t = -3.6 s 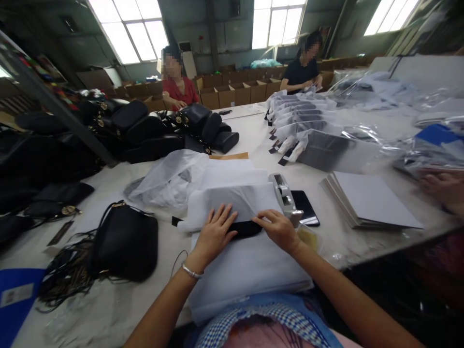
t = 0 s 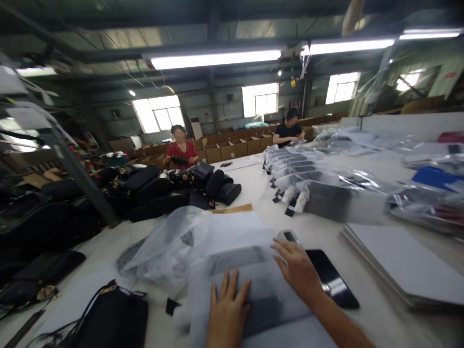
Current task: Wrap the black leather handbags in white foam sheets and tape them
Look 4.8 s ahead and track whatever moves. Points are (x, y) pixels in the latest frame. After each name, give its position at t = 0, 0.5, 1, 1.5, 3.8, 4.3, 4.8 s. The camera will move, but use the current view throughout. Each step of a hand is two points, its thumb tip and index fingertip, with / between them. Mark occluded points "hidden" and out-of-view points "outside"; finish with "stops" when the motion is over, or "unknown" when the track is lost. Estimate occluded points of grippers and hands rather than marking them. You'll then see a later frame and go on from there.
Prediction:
white foam sheet: (245, 285) (243, 281) (243, 277) (247, 288) (238, 275) (239, 277) (244, 285)
left hand: (238, 299)/(249, 279) (239, 302)/(247, 278) (236, 307)/(248, 278) (239, 304)/(248, 278) (243, 308)/(249, 277) (242, 312)/(247, 277) (216, 286)/(225, 261)
right hand: (279, 253)/(271, 246) (316, 271)/(313, 277) (324, 282)/(319, 276) (333, 305)/(331, 307) unknown

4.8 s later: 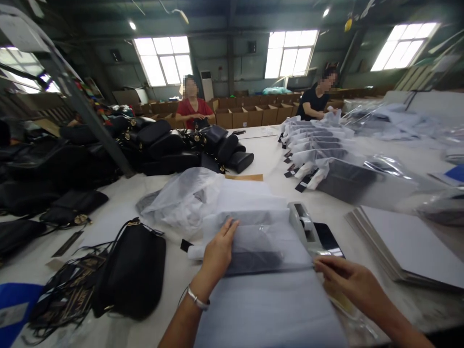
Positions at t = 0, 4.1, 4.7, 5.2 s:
black leather handbag: (132, 271) (115, 276) (108, 301) (139, 282)
left hand: (228, 238)/(237, 220) (141, 273)/(118, 256) (174, 276)/(155, 254) (136, 279)/(141, 263)
right hand: (315, 265)/(313, 263) (254, 252)/(247, 238) (152, 247)/(156, 251) (164, 263)/(161, 252)

